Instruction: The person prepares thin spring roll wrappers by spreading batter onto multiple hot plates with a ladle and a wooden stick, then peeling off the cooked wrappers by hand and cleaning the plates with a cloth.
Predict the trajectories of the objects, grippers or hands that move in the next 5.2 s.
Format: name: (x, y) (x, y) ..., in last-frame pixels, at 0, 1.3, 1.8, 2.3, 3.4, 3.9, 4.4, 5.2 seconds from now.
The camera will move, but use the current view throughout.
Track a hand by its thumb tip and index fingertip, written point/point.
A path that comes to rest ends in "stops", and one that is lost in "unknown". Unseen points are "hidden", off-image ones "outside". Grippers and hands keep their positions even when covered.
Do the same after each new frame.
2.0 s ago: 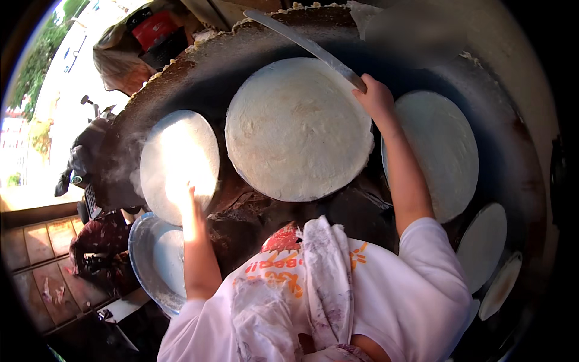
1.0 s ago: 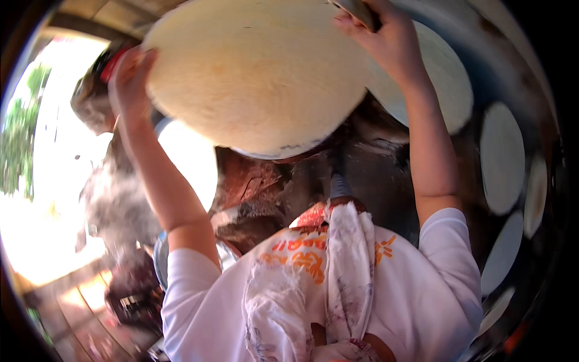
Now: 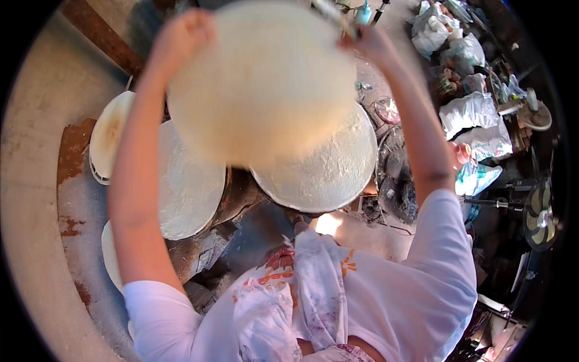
long flat wooden stick: (330, 13) (323, 53) (333, 58) (374, 63) outside (322, 20) (222, 71) (265, 93)
round thin spring roll wrapper: (262, 83) (266, 40) (266, 40) (266, 40) hidden hidden hidden hidden
round thin spring roll wrapper: (321, 167) (321, 167) (314, 157) (324, 163) (255, 19) (261, 36) stops
left hand: (210, 28)/(209, 19) (278, 113)/(269, 96) (272, 100)/(269, 103) (294, 129)/(289, 130) (214, 34)/(216, 31) (227, 55)/(228, 46) (261, 135)/(271, 124) (308, 157)/(318, 143)
right hand: (339, 44)/(348, 36) (351, 93)/(357, 89) (360, 91)/(364, 87) (375, 102)/(375, 90) (308, 15)/(312, 15) (320, 42)/(313, 41) (411, 167)/(416, 162) (386, 167)/(392, 158)

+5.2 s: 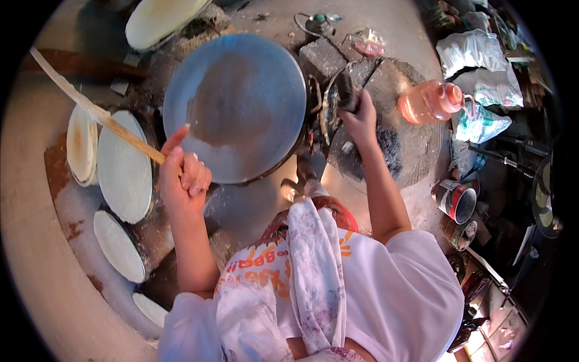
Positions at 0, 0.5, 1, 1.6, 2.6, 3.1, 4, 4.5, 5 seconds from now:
long flat wooden stick: (100, 115) (84, 184) (104, 287) (112, 282) outside outside outside outside (151, 263)
dark folded cloth: (347, 92) (270, 42) (189, 165) (281, 150) (189, 340) (234, 361) (232, 352) (226, 311) (375, 111)
left hand: (173, 146)/(186, 124) (156, 195)/(161, 178) (149, 266)/(145, 250) (156, 263)/(153, 248) outside outside outside outside/(219, 361) (219, 281)/(220, 273)
right hand: (334, 112)/(343, 98) (273, 51)/(274, 34) (206, 161)/(193, 165) (300, 153)/(286, 160) (189, 335)/(186, 336) (231, 358)/(234, 360) (232, 344)/(227, 350) (231, 311)/(226, 302) (366, 105)/(367, 95)

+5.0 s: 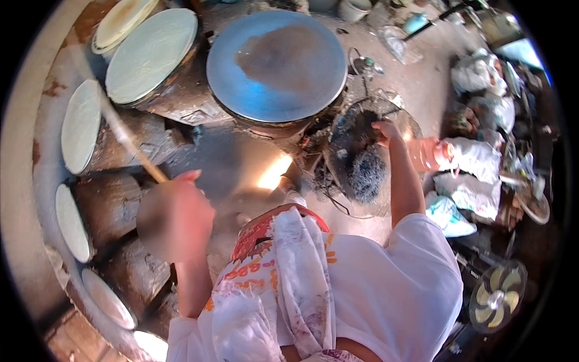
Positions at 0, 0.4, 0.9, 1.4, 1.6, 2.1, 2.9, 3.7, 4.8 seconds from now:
long flat wooden stick: (118, 127) (124, 197) (188, 342) (224, 348) (224, 352) (225, 343) outside outside (95, 278)
metal ladle: hidden hidden (240, 339) (250, 334) (247, 344) (237, 337) outside outside (94, 300)
left hand: (172, 192)/(179, 183) (203, 221)/(199, 221) (215, 342)/(222, 343) (245, 335)/(250, 332) (242, 343)/(248, 342) (234, 337)/(237, 337) outside outside (106, 309)/(97, 302)
right hand: (364, 119)/(367, 113) (174, 235)/(168, 231) (173, 320)/(173, 328) (206, 341)/(211, 342) (201, 340)/(208, 343) (211, 334)/(215, 338) outside outside (117, 281)/(108, 278)

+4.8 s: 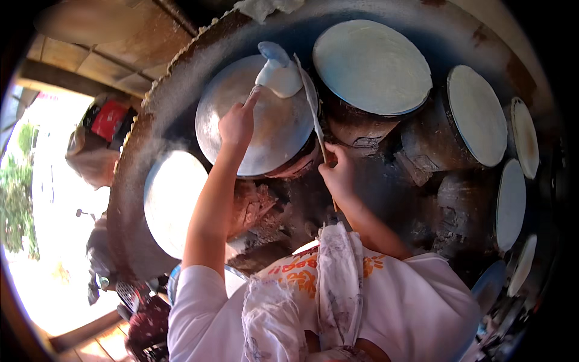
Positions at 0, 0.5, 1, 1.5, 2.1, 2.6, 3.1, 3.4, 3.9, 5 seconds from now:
long flat wooden stick: (314, 109) (298, 99) (256, 93) (278, 85) (276, 64) (242, 112) (242, 107) (249, 119) (244, 99) (262, 184)
metal ladle: (258, 86) (222, 78) (191, 94) (165, 125) (170, 121) (165, 122) (170, 150) (177, 180) (232, 191) (135, 288)
left hand: (246, 112)/(256, 93) (228, 103)/(222, 83) (192, 99)/(192, 98) (165, 131)/(170, 151) (178, 135)/(169, 123) (174, 134)/(164, 120) (186, 157)/(171, 151) (198, 184)/(180, 182) (253, 194)/(232, 194) (163, 303)/(129, 278)
right hand: (322, 163)/(325, 145) (309, 150)/(308, 134) (284, 131)/(280, 119) (295, 119)/(288, 111) (306, 88)/(292, 83) (283, 98)/(270, 98) (281, 88)/(268, 89) (291, 90)/(275, 95) (293, 82)/(277, 86) (269, 207)/(272, 196)

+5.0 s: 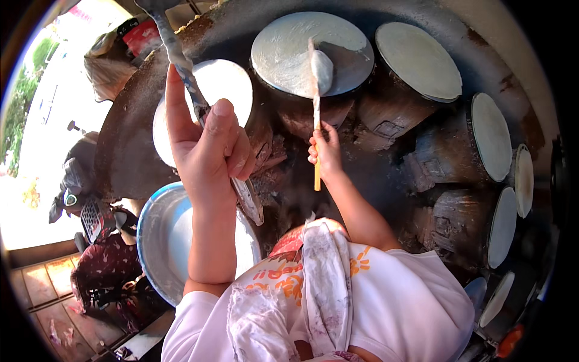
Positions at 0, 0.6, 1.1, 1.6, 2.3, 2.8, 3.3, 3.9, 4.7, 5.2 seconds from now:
long flat wooden stick: (316, 104) (354, 87) (376, 84) (357, 54) (378, 63) (379, 33) (435, 230) (414, 334) (447, 336) (458, 328)
metal ladle: (185, 72) (211, 58) (313, 9) (370, 9) (326, 26) (357, 35) (524, 269) (442, 336) (473, 307) (489, 301)
left hand: (218, 103)/(177, 66) (247, 92)/(209, 62) (338, 47)/(308, 21) (365, 21)/(365, 14) (329, 25)/(327, 31) (350, 36)/(345, 47) (521, 260)/(513, 277) (451, 342)/(449, 345) (466, 308)/(471, 307) (479, 302)/(487, 299)
right hand: (315, 127)/(318, 121) (366, 115)/(364, 113) (394, 110)/(386, 107) (385, 79)/(382, 69) (393, 99)/(392, 92) (384, 81)/(383, 69) (418, 263)/(425, 253) (413, 332)/(417, 335) (432, 329)/(438, 330) (441, 329)/(445, 328)

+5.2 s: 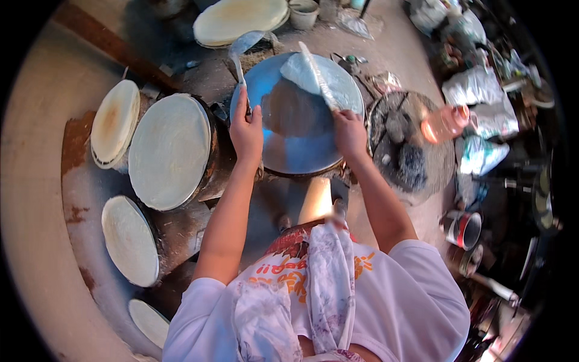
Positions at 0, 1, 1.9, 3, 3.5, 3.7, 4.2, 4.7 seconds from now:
long flat wooden stick: (321, 81) (302, 66) (303, 124) (305, 141) (279, 170) (309, 168) (327, 164) (357, 145)
metal ladle: (242, 81) (237, 110) (303, 175) (208, 189) (156, 236) (164, 234) (193, 217) (259, 157)
left hand: (257, 109)/(242, 91) (266, 134)/(241, 122) (318, 209)/(301, 190) (248, 223)/(215, 203) (188, 269)/(162, 242) (194, 268)/(170, 239) (222, 256)/(196, 223) (280, 205)/(257, 172)
right hand: (340, 123)/(334, 112) (332, 92)/(320, 87) (350, 109)/(336, 109) (332, 184)/(325, 172) (279, 204)/(281, 196) (298, 195)/(299, 185) (335, 202)/(333, 191) (373, 174)/(367, 166)

